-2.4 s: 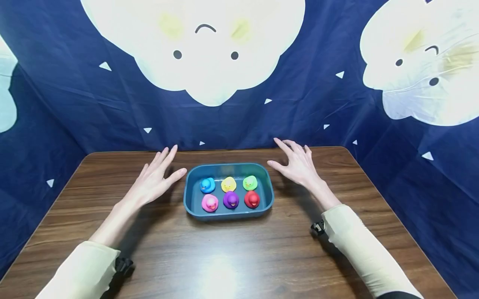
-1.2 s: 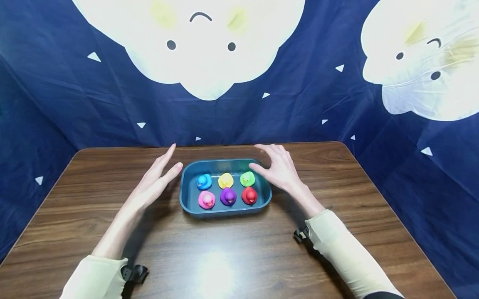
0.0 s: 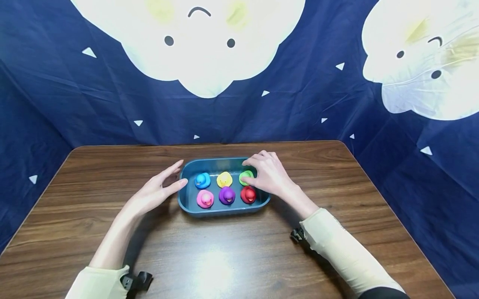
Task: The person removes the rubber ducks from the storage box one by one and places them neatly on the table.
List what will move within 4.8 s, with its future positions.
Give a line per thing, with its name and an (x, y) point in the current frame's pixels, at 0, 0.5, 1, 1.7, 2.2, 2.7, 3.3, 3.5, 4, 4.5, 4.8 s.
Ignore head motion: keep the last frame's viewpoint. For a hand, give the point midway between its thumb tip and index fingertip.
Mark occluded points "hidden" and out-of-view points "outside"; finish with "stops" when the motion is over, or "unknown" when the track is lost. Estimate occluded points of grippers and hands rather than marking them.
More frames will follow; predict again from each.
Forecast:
green rubber duck: (246, 178) (246, 178) (246, 178) (247, 177) (246, 177) (246, 173) (250, 168) (252, 166) (259, 163) (264, 161) (268, 159)
left hand: (178, 171) (179, 180) stops
right hand: (236, 173) (236, 174) (236, 176) (236, 178) (236, 176) (237, 174) (242, 168) (244, 166) (251, 162) (257, 159) (261, 158)

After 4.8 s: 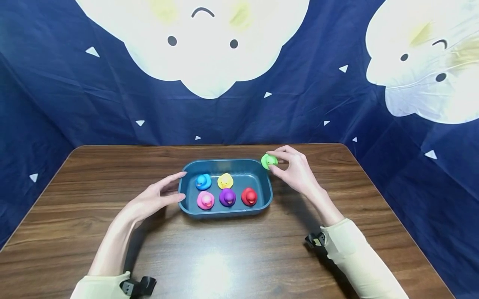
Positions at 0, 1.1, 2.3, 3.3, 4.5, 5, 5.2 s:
green rubber duck: (269, 161) (279, 165) (280, 171) stops
right hand: (262, 160) (274, 163) (274, 169) (274, 171) (265, 159) (255, 167) (251, 171)

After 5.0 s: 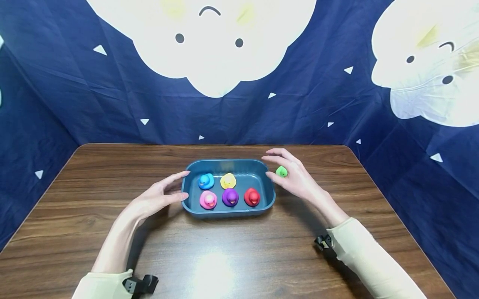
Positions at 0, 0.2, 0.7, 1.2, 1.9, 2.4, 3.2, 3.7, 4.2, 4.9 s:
red rubber duck: (252, 197) (252, 197) (252, 197) (252, 197) (252, 197) (252, 197) (251, 196) (252, 194) (251, 187) (254, 178)
right hand: (258, 167) (254, 171) (248, 180) (245, 189) (244, 198) (243, 199) (244, 199) (244, 195) (244, 189) (245, 180)

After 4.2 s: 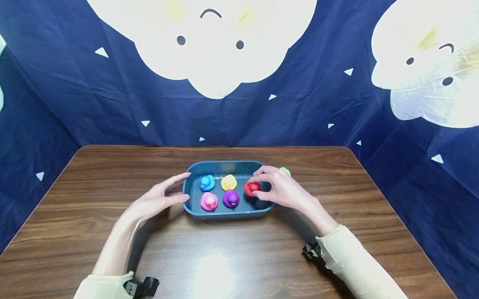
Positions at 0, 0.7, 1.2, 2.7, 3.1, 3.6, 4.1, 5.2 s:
red rubber duck: (252, 189) (255, 179) (258, 176) (283, 171) (286, 169) (294, 167) (299, 169) (299, 175)
right hand: (245, 191) (246, 182) (250, 177) (276, 171) (280, 168) (289, 166) (293, 167) (293, 174)

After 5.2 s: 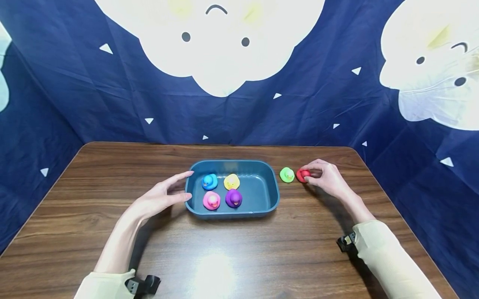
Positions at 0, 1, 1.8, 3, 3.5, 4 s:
right hand: (297, 174) (300, 169) (298, 156) (266, 160) (255, 161) (240, 172)

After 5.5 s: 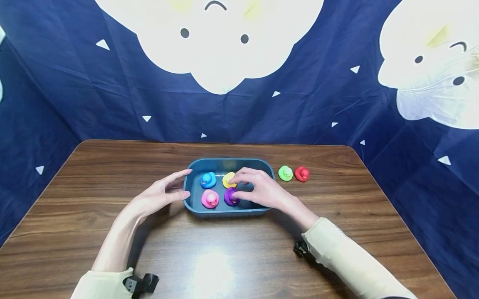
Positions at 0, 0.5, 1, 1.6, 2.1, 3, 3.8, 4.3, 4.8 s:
purple rubber duck: (232, 197) (232, 197) (232, 197) (233, 196) (233, 194) (235, 185) (247, 176) (260, 172) (272, 170)
right hand: (224, 192) (224, 197) (224, 199) (225, 198) (225, 195) (227, 185) (239, 176) (252, 172) (265, 169)

